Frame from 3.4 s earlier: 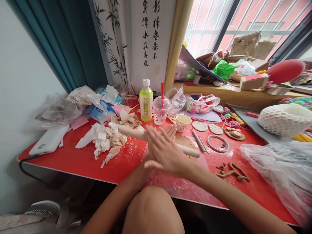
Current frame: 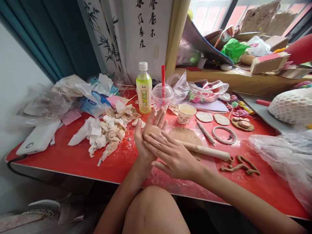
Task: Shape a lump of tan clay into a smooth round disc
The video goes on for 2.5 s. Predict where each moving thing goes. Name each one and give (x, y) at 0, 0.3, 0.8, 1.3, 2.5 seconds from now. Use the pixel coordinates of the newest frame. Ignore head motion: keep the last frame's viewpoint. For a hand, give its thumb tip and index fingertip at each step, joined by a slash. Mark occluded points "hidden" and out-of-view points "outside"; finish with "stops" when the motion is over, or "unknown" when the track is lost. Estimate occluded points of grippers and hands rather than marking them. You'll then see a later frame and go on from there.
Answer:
right hand: (155, 161)/(147, 141) (155, 150)/(147, 133) (156, 156)/(146, 141) (156, 156)/(144, 142) (192, 153)/(186, 135)

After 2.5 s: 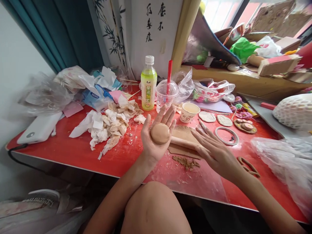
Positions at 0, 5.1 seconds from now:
pale wooden rolling pin: (196, 148) (156, 141)
left hand: (149, 114)/(165, 104) (144, 128)/(156, 118)
right hand: (194, 151)/(190, 134) (147, 175)/(143, 130)

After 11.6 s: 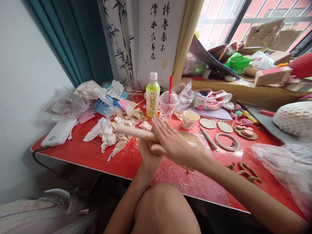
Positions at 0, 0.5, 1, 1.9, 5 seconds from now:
pale wooden rolling pin: (157, 138) (154, 146) (160, 133) (181, 148) (169, 140)
round tan clay disc: hidden hidden (158, 147) (167, 139) hidden
right hand: (149, 156)/(149, 125) (145, 169)/(139, 136) (149, 137)/(150, 125) (174, 126)/(167, 131) (155, 165)/(150, 131)

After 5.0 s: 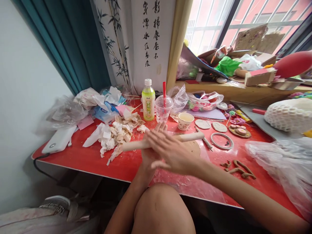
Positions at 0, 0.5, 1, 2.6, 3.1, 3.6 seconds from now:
pale wooden rolling pin: (163, 141) (164, 140) (162, 136) (158, 131) (161, 137) (162, 133)
right hand: (151, 166)/(145, 134) (151, 157)/(153, 126) (148, 148)/(145, 129) (145, 146)/(143, 124) (141, 155)/(141, 127) (147, 144)/(145, 128)

